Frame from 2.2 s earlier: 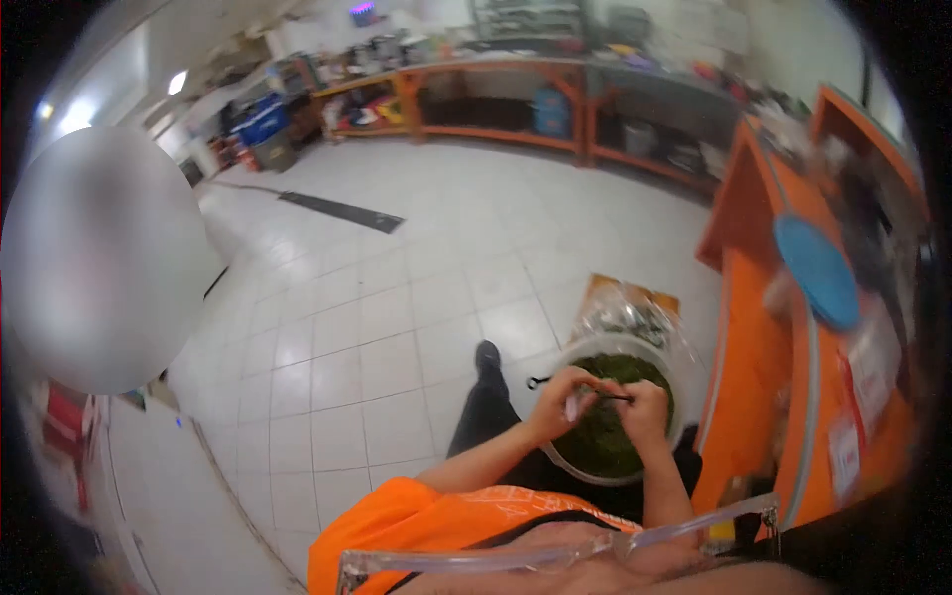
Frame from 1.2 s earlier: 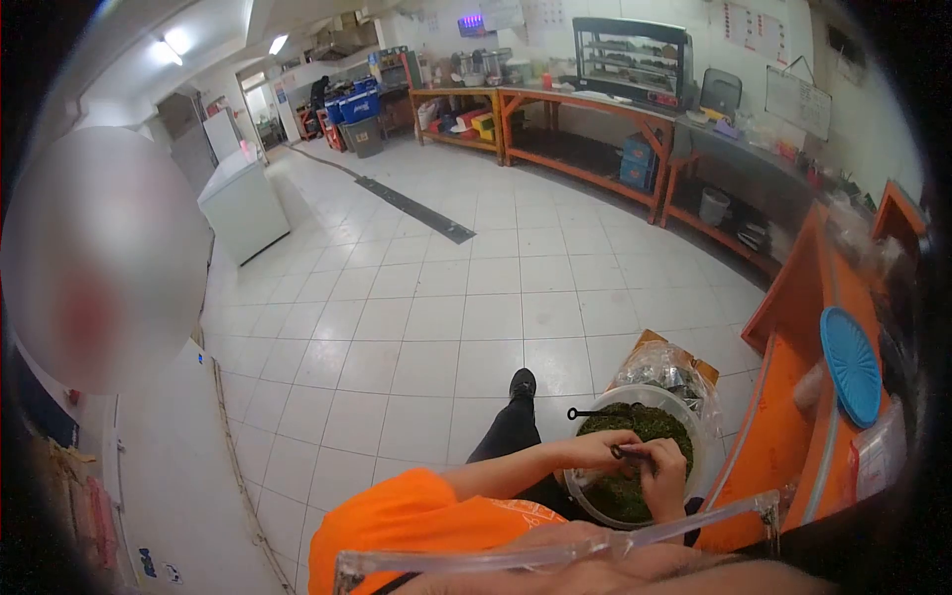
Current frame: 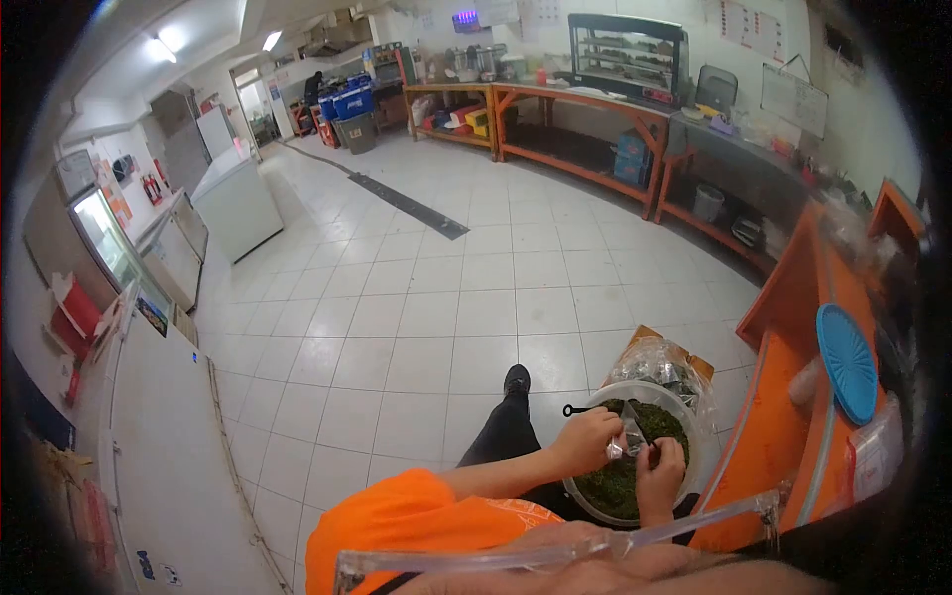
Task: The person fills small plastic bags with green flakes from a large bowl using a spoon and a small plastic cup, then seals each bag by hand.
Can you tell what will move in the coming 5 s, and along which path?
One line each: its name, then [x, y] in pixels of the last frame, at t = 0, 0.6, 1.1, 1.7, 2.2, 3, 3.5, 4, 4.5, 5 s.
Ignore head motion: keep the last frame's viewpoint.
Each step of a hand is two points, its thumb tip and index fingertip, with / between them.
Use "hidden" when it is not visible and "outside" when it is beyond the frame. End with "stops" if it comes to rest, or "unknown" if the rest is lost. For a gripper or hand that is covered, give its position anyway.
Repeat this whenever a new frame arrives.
black long-handled measuring spoon: [653, 454] [684, 441] [641, 464] [696, 456] [713, 457] [618, 443] [638, 458] [626, 459] [666, 430] [643, 466]
small clear plastic bag: [626, 436] [626, 437] [614, 417] [613, 423] [617, 440] [621, 434] [612, 443] [607, 453] [658, 425] hidden
left hand: [619, 444]/[615, 437] [626, 453]/[638, 420] [621, 433]/[625, 395] [615, 439]/[622, 397] [618, 454]/[630, 409] [617, 455]/[626, 405] [622, 439]/[623, 435] [617, 447]/[618, 445] [621, 431]/[631, 409] [622, 449]/[635, 443]
right hand: [647, 454]/[652, 453] [660, 445]/[661, 442] [632, 461]/[637, 472] [684, 449]/[672, 452] [708, 448]/[696, 446] [630, 458]/[631, 443] [645, 456]/[647, 436] [631, 462]/[635, 458] [661, 419]/[662, 413] [645, 466]/[641, 451]

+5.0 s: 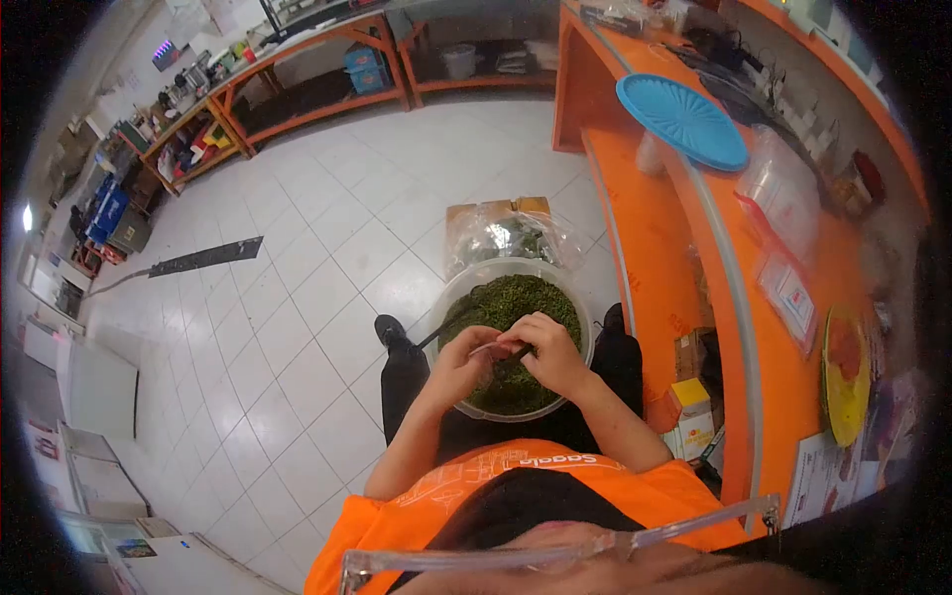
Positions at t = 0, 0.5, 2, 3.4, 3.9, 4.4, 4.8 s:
black long-handled measuring spoon: [522, 351] [547, 331] [555, 322] [530, 335] [547, 313] [569, 301] [592, 288]
small clear plastic bag: [489, 354] [489, 345] [482, 340] [472, 335] [475, 334] [477, 335] [490, 342]
left hand: [490, 349]/[499, 334] [500, 351]/[485, 344] [498, 357]/[484, 319] [495, 349]/[463, 307] [494, 348]/[462, 308] [496, 349]/[463, 308] [502, 361]/[486, 317]
right hand: [524, 349]/[507, 341] [514, 338]/[518, 336] [532, 329]/[534, 326] [521, 336]/[531, 342] [524, 327]/[530, 348] [551, 304]/[546, 320] [579, 283]/[565, 296]

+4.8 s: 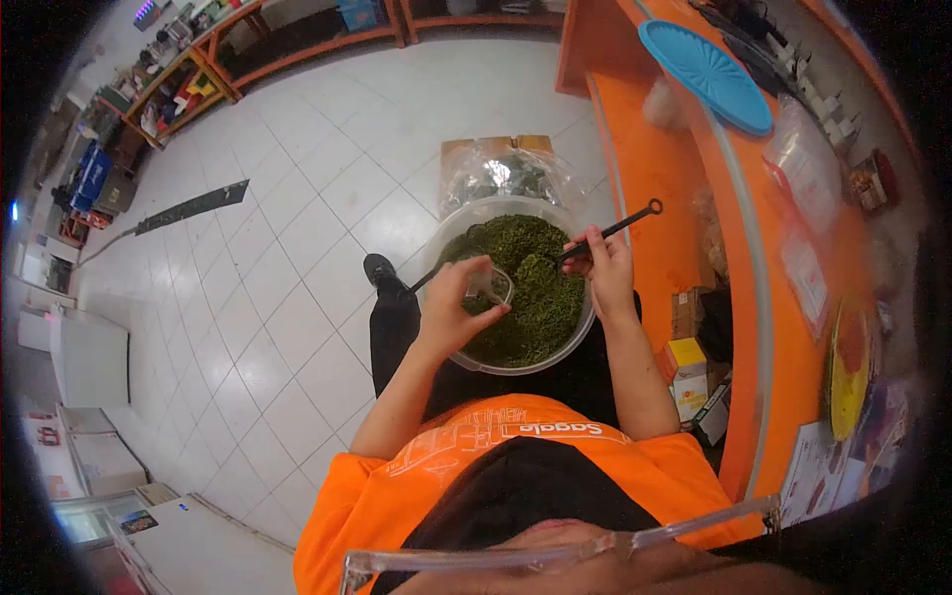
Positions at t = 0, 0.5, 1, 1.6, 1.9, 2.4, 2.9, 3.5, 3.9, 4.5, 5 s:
black long-handled measuring spoon: [602, 235] [559, 311] [504, 284] [515, 286] [506, 299] [505, 289] [503, 274] [512, 283] [507, 287] [502, 313] [553, 256]
small clear plastic bag: hidden hidden hidden hidden hidden hidden hidden [474, 284] [483, 256] [476, 276] [481, 278]
left hand: [502, 308]/[485, 260] [497, 305]/[476, 261] [497, 295]/[471, 250] [475, 282]/[468, 274] [475, 303]/[481, 291] [471, 296]/[470, 289] [468, 284]/[455, 259] [493, 304]/[483, 297] [489, 297]/[485, 292] [481, 302]/[472, 305] [500, 296]/[478, 249]
right hand: [588, 229]/[572, 242] [519, 302]/[515, 290] [514, 290]/[509, 276] [533, 287]/[512, 262] [520, 296]/[505, 277] [503, 295]/[514, 294] [497, 271]/[490, 247] [500, 285]/[507, 277] [497, 298]/[502, 290] [508, 301]/[496, 283] [540, 276]/[541, 263]

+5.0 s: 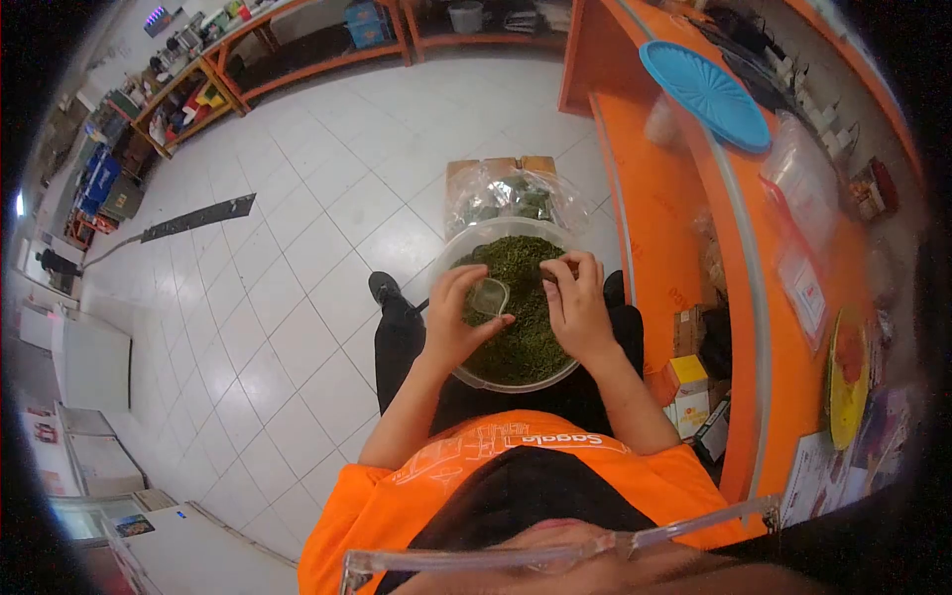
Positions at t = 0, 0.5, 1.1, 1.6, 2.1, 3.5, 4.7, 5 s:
black long-handled measuring spoon: [556, 277] [535, 305] [592, 270] [610, 262] [559, 327] [535, 325] [532, 350] [532, 350]
small clear plastic bag: [486, 297] [472, 293] [474, 292] [485, 300] [480, 300] [492, 319] hidden hidden
left hand: [504, 316]/[483, 270] [497, 314]/[464, 266] [497, 313]/[463, 258] [501, 319]/[485, 270] [497, 318]/[475, 271] [488, 314]/[489, 311] [390, 294]/[373, 278] [421, 291]/[434, 290]
right hand: [543, 296]/[545, 284] [530, 305]/[532, 308] [584, 265]/[572, 269] [594, 256]/[580, 258] [534, 319]/[529, 310] [511, 321]/[536, 319] [593, 294]/[602, 272] [638, 285]/[621, 269]

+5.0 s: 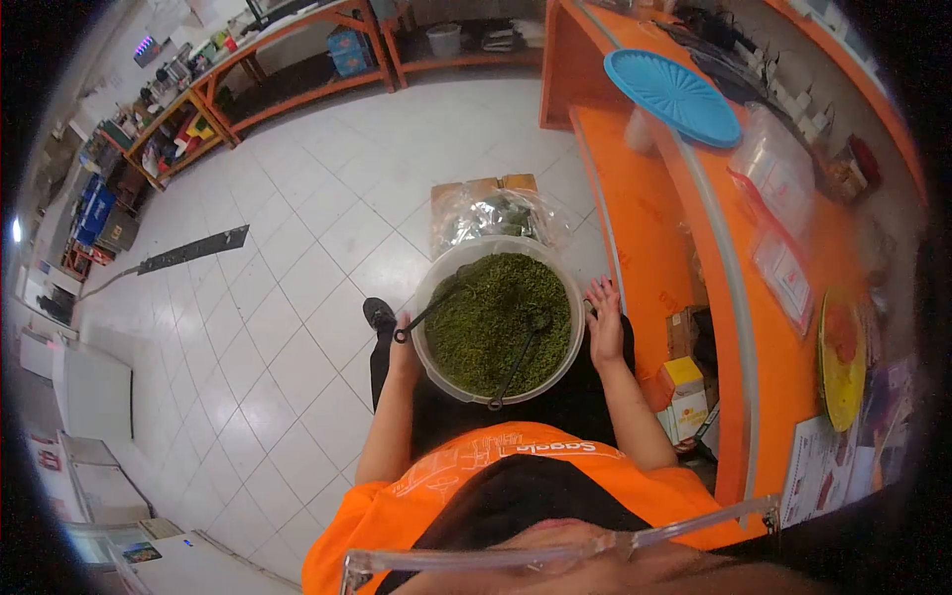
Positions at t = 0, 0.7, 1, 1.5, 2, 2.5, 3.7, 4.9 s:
left hand: [410, 313]/[424, 312] [396, 323]/[415, 308] [390, 325]/[406, 304] [372, 314]/[387, 296] [361, 315]/[372, 297] [406, 311]/[431, 297] [427, 302]/[432, 287] [397, 310]/[406, 306]
right hand: [619, 291]/[603, 277] [615, 294]/[592, 281] [601, 291]/[568, 284] [614, 280]/[584, 265] [622, 274]/[594, 261] [594, 281]/[556, 276] [571, 281]/[554, 258] [575, 287]/[585, 262]

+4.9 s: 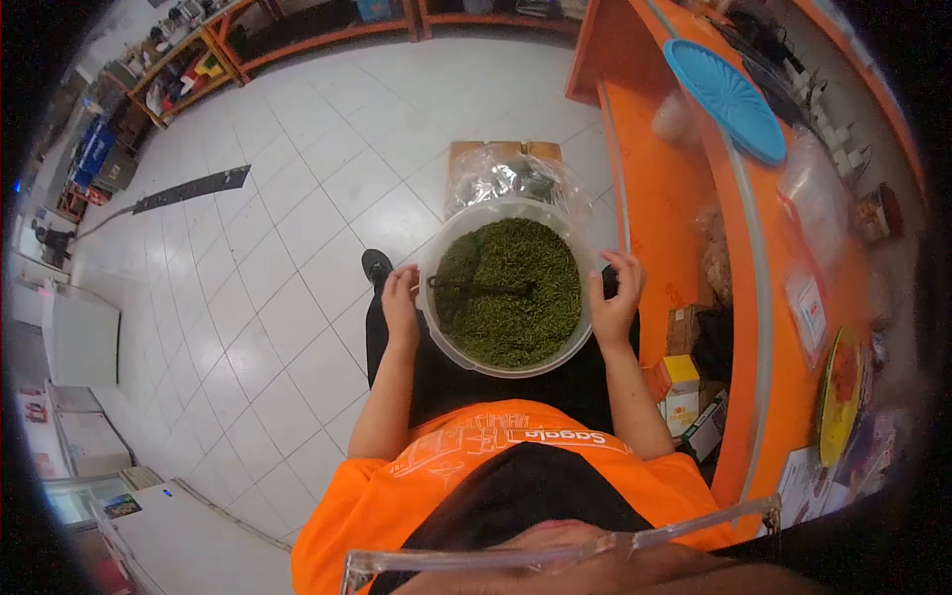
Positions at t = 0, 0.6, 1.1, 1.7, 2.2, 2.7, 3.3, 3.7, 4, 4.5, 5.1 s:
black long-handled measuring spoon: [480, 287] [471, 304] [481, 303] [545, 266] [552, 311] [560, 299] [544, 266] [549, 338] [585, 292] [578, 317] [580, 290]
black long-handled measuring spoon: [461, 290] [458, 283] [463, 287] [446, 258] [449, 274] stops
left hand: [405, 271]/[415, 268] [456, 327]/[444, 310] [448, 322]/[441, 293] [412, 282]/[397, 272] [444, 287]/[421, 262] stops
right hand: [599, 273]/[613, 249] [483, 304]/[472, 285] [491, 293]/[488, 284] [526, 263]/[529, 248] [545, 319]/[545, 310] [561, 301]/[562, 297] [550, 268]/[550, 267] [548, 328]/[550, 329] [587, 289]/[592, 286] [573, 319]/[579, 313] [574, 289]/[576, 285]

